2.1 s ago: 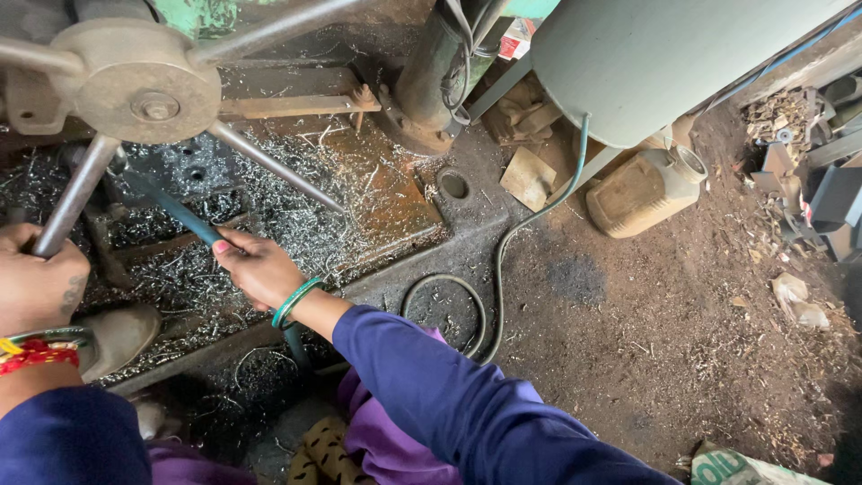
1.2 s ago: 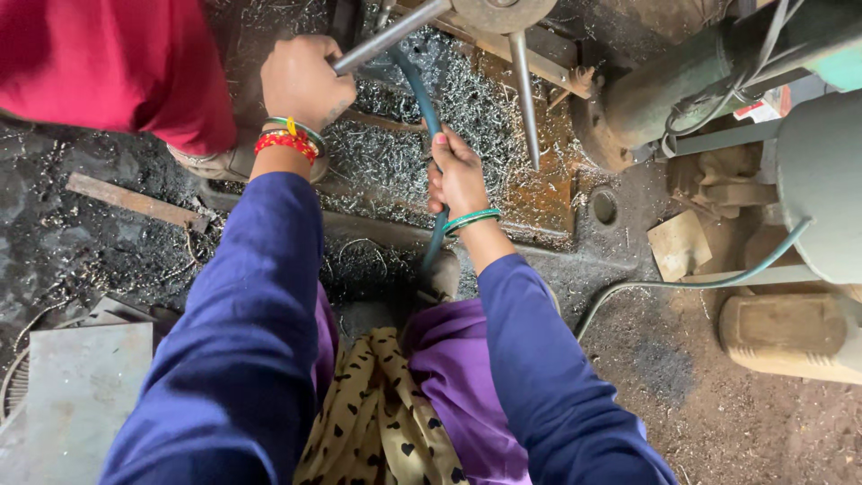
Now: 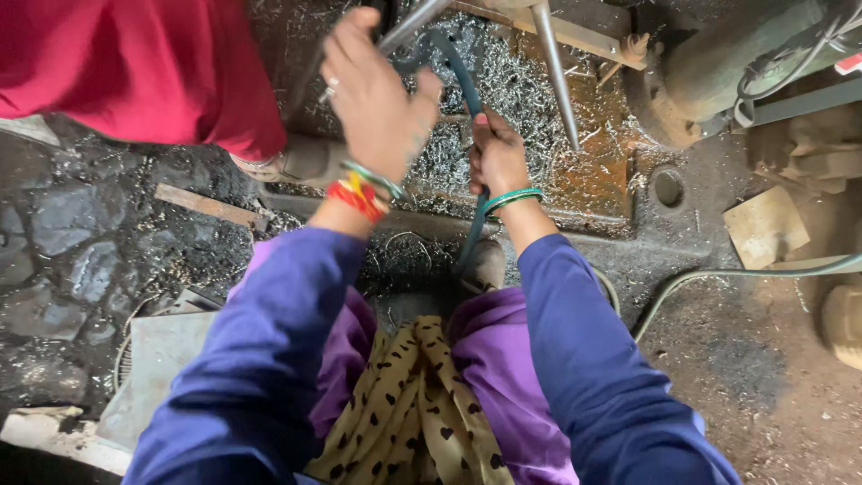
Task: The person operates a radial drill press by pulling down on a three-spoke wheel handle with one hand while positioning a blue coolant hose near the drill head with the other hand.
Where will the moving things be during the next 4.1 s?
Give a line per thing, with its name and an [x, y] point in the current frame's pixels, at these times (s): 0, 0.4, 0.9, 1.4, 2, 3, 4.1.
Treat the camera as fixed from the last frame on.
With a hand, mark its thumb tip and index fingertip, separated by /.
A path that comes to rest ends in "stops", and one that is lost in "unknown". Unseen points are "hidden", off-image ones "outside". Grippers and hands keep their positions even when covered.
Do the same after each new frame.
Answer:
metal spoked wheel handle: [501, 3] [501, 3] [501, 3] [501, 3] outside [499, 1] outside
left hand: [419, 76]/[372, 21] [499, 281]/[494, 231] [458, 256]/[440, 225] [239, 107]/[191, 103] [374, 55]/[365, 35] [374, 56]/[372, 52] [377, 60]/[372, 49]
right hand: [479, 118]/[469, 114] [477, 120]/[465, 110] [478, 119]/[470, 110] [474, 110]/[470, 97] [465, 116]/[459, 103] stops

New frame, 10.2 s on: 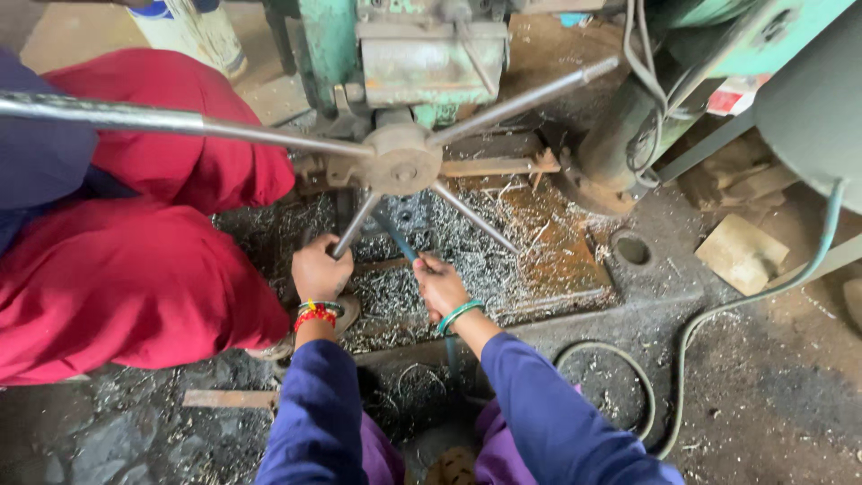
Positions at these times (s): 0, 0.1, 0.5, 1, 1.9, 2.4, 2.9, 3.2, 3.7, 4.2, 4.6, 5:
metal spoked wheel handle: [403, 166] [405, 166] [404, 164] [402, 159] [405, 155] [415, 155] [416, 154] [414, 155] [414, 158] [408, 155] stops

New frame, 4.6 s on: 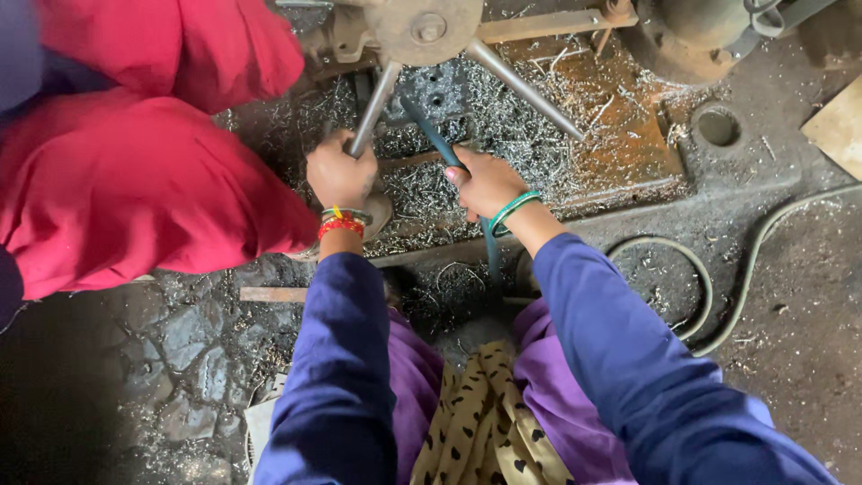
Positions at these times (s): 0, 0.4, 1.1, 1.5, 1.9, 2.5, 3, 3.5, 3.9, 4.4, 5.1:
metal spoked wheel handle: [427, 24] [425, 25] [423, 24] [423, 26] [423, 25] [424, 27] [425, 29] [423, 30] [422, 32] [422, 37] [420, 44]

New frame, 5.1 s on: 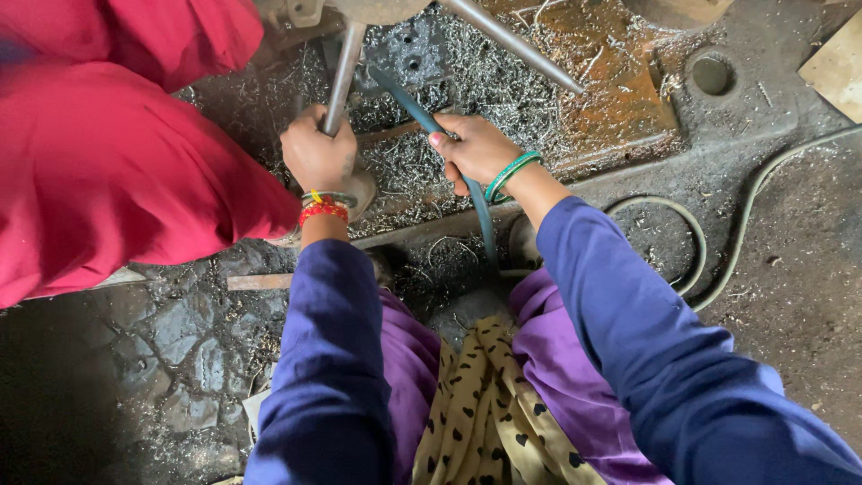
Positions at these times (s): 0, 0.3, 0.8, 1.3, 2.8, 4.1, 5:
metal spoked wheel handle: [381, 5] [381, 13] [379, 20] [381, 20] [347, 69] [345, 77] [344, 82]

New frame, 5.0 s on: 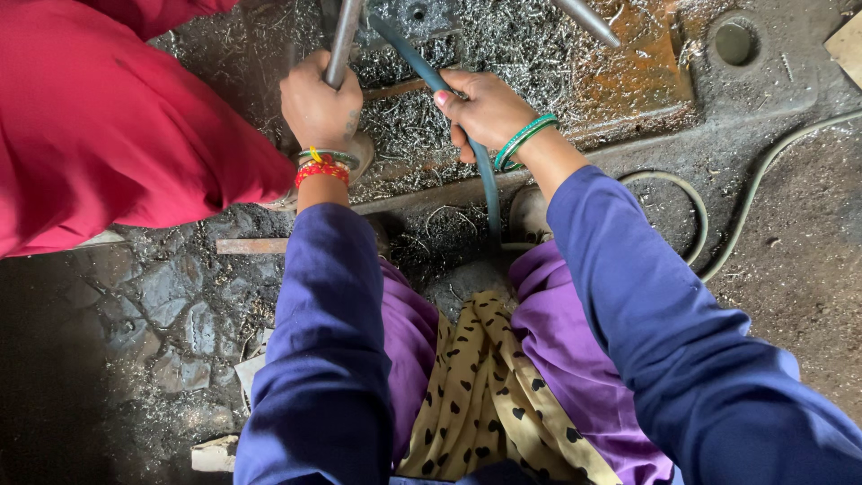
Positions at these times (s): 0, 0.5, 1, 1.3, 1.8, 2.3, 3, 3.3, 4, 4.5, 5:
blue coolant hose: [436, 82] [437, 81] [436, 81] [436, 81] [436, 80] [435, 79] [435, 78] [435, 76] [426, 79] [416, 79] [416, 74]
metal spoked wheel handle: [346, 27] [347, 27] [346, 31] [345, 35] [344, 39] [343, 40] [343, 39] [342, 41] [350, 21] outside outside
right hand: [437, 95]/[433, 99] [438, 93]/[432, 90] [438, 93]/[432, 98] [437, 94]/[434, 101] [435, 93]/[432, 98] [436, 92]/[432, 95] [437, 92]/[431, 94] [437, 90]/[431, 88] [428, 96]/[420, 79] [419, 96]/[411, 86] [421, 92]/[412, 82]

